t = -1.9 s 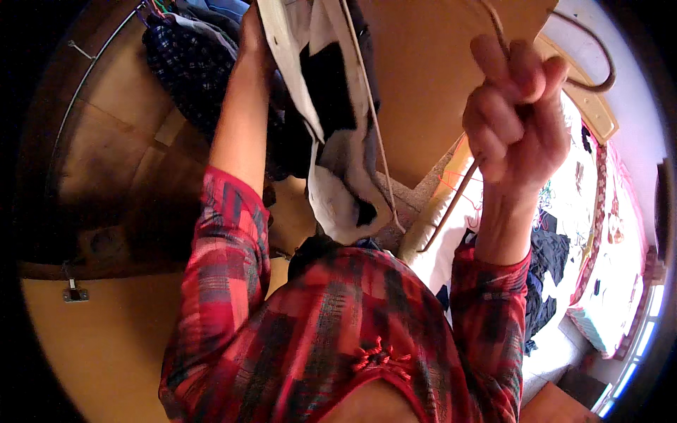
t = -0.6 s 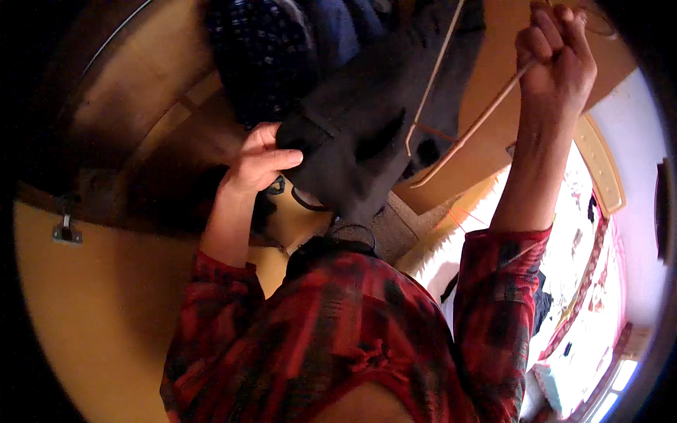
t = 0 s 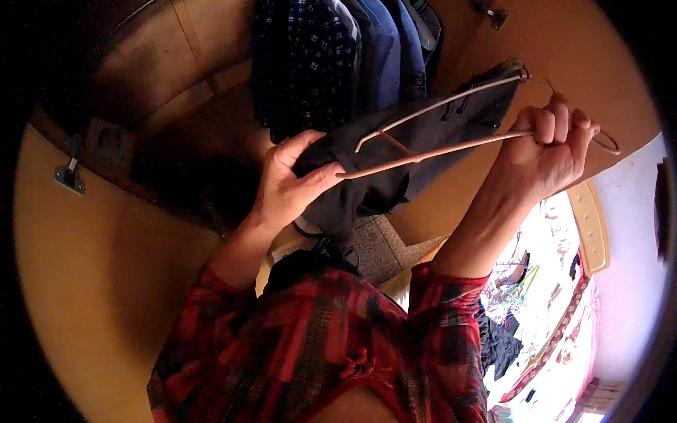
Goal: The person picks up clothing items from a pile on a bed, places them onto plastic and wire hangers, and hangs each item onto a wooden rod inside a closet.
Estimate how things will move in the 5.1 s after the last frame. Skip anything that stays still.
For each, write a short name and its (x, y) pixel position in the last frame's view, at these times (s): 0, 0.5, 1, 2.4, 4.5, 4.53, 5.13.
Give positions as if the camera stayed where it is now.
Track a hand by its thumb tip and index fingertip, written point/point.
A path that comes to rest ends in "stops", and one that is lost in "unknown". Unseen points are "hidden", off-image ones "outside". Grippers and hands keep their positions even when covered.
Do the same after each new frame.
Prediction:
dark gray trousers with pale waistband lining: (402, 148) (422, 174) (412, 195) (278, 187) (301, 72) stops
beige hanger: (492, 122) (472, 145) (508, 140) (310, 79) (281, 6) (281, 6) hidden
left hand: (341, 168)/(340, 146) (358, 182)/(358, 165) (372, 206)/(382, 190) (241, 39)/(244, 37) (337, 162)/(341, 162) (344, 169)/(349, 168) (412, 256)/(421, 251)
right hand: (599, 125)/(588, 128) (571, 113)/(565, 119) (571, 89)/(570, 111) (416, 166)/(384, 154) (362, 315)/(366, 317) (359, 317)/(362, 319) (378, 323)/(379, 322)

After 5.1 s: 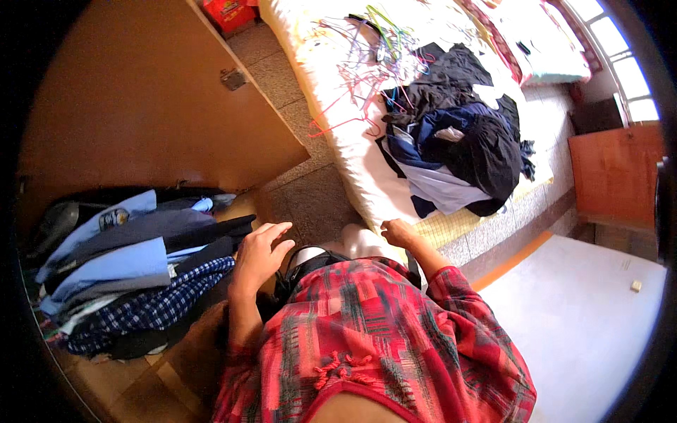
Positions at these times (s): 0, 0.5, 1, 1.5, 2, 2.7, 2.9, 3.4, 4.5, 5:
black elastic-waist pants: (487, 157) (487, 157) (487, 157) (496, 155) (497, 172) (391, 148) (330, 123) (305, 118) (311, 174) (338, 150)
left hand: (292, 242)/(289, 225) (300, 175)/(304, 163) (338, 140)/(343, 133) (361, 146)/(366, 138) unknown
right hand: (382, 235)/(383, 230) (403, 226)/(404, 223) (466, 155)/(466, 155) (473, 152)/(485, 146) (495, 201)/(499, 186) (413, 128)/(410, 91) (412, 111)/(406, 79) (449, 87)/(451, 66) (378, 179)/(382, 177) (388, 167)/(380, 155)

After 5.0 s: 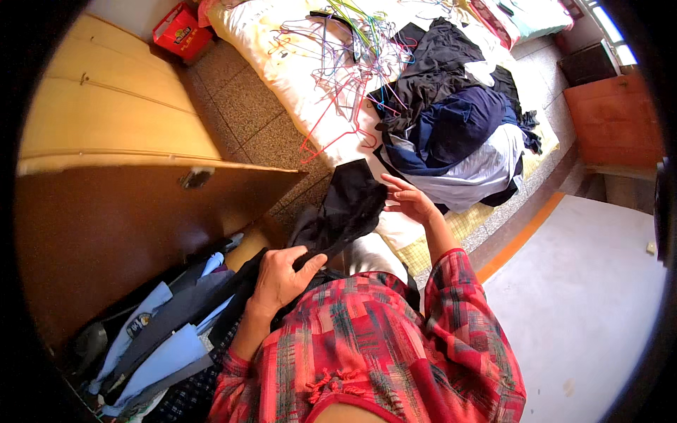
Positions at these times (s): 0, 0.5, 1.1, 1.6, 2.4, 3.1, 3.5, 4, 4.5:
black elastic-waist pants: (338, 217) (331, 177) (334, 173) (332, 173) (337, 170) (343, 159) (346, 153) (361, 149) (323, 199)
blue hanger: hidden (387, 43) (387, 43) (387, 43) (387, 43) (398, 63) (410, 30) (468, 17) (461, 84)
pink wire hanger: (387, 97) (387, 97) (387, 97) (384, 93) (397, 103) stops
left hand: (324, 259)/(303, 263) (331, 233)/(312, 248) (333, 228)/(318, 241) (329, 230)/(315, 242) (334, 223)/(320, 235) (337, 205)/(324, 214) (337, 195)/(325, 206) (351, 198)/(333, 208) (288, 237)/(287, 218)
right hand: (394, 194)/(382, 178) (385, 117)/(384, 113) (373, 103)/(373, 100) (370, 101)/(372, 104) (415, 103)/(414, 105) (396, 89)/(396, 94) (420, 69)/(415, 72) (487, 28)/(477, 26) (484, 117)/(472, 123)

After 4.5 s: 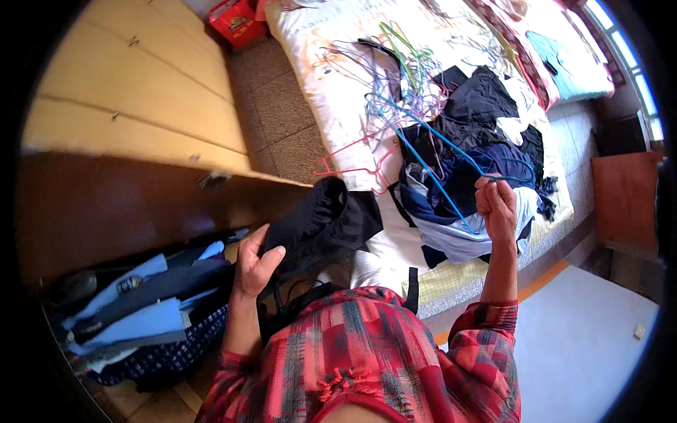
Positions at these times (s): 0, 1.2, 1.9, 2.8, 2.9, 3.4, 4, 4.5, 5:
black elastic-waist pants: (317, 227) (215, 364) (219, 345) (239, 324) (240, 321) (234, 326) (237, 334) (234, 335) (221, 342)
blue hanger: (444, 164) (192, 323) (204, 340) (205, 335) (206, 335) (201, 344) (192, 326) (186, 316) (184, 323)
left hand: (282, 251)/(286, 233) (175, 351)/(179, 345) (179, 391)/(178, 371) (196, 358)/(187, 342) (197, 356)/(189, 340) (199, 368)/(191, 355) (185, 364)/(176, 351) (175, 363)/(167, 352) (184, 341)/(177, 327)
right hand: (491, 180)/(478, 184) (233, 244)/(218, 217) (231, 287)/(233, 264) (257, 218)/(259, 219) (255, 212)/(258, 212) (232, 207)/(242, 211) (249, 228)/(259, 224) (251, 232)/(264, 225) (192, 302)/(187, 282)

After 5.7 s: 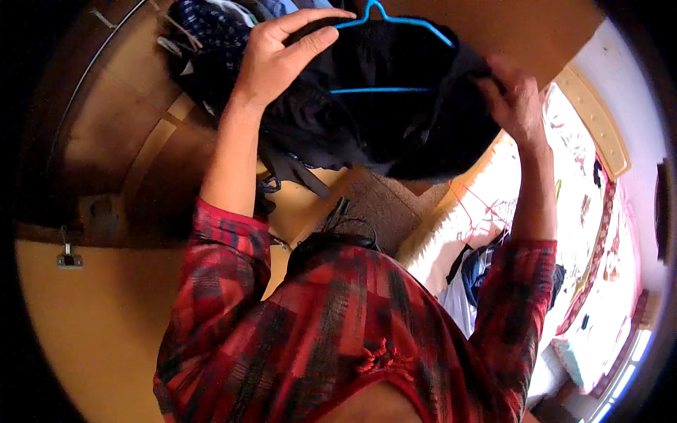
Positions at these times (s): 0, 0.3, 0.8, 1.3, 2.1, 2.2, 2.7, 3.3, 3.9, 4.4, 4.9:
black elastic-waist pants: (381, 106) (353, 139) (261, 166) (225, 134) (197, 102) (189, 94) (203, 87) (203, 85) (203, 85) hidden hidden
blue hanger: (381, 51) (321, 87) (192, 135) (164, 96) (124, 57) (125, 46) (152, 14) (159, 13) (159, 13) hidden hidden
left hand: (335, 36)/(342, 20) (288, 71)/(287, 54) (199, 124)/(194, 109) (134, 122)/(135, 109) (157, 100)/(146, 91) (162, 94)/(150, 85) (189, 95)/(184, 87) (198, 102)/(195, 95) (361, 167)/(369, 164) (443, 206)/(451, 205) (461, 229)/(467, 227)
right hand: (484, 83)/(486, 66) (432, 129)/(435, 124) (276, 143)/(284, 138) (257, 89)/(262, 91) (179, 48)/(190, 48) (169, 40)/(178, 38) (185, 32)/(190, 30) (218, 87)/(203, 67) (371, 238)/(372, 231) (458, 301)/(458, 298) (496, 322)/(493, 324)

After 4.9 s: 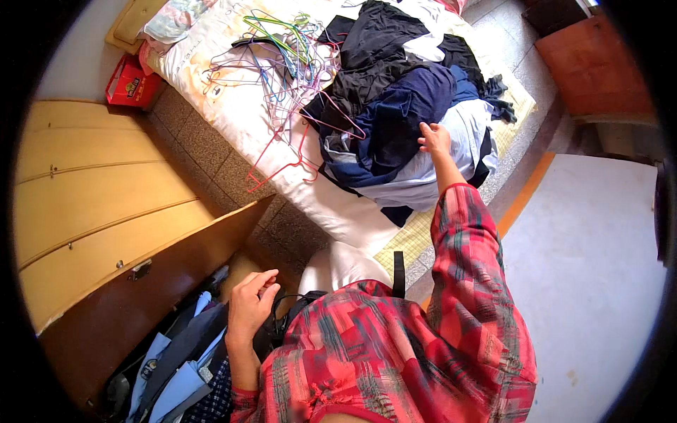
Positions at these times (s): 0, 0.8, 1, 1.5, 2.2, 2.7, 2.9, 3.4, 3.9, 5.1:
navy blue pants: (402, 116) (404, 116) (407, 116) (423, 127) (424, 142) (417, 145) (434, 122) stops
dark mesh-lined shorts: hidden hidden hidden hidden (378, 149) (378, 149) (378, 149) (382, 149) (388, 171) (225, 313)
left hand: (275, 286)/(274, 272) (274, 281)/(273, 268) (275, 278)/(275, 265) (265, 279)/(265, 265) (264, 287)/(265, 274) (272, 284)/(271, 270) (278, 282)/(278, 269) (282, 284)/(282, 271) (310, 219)/(309, 180) (179, 350)/(139, 304)
right hand: (427, 126)/(429, 126) (438, 118)/(444, 121) (433, 114)/(436, 121) (479, 160)/(467, 150) (419, 211)/(422, 213) (428, 110)/(432, 91) (413, 109)/(415, 91) (392, 122)/(399, 120) (435, 206)/(434, 196) (324, 195)/(303, 176)

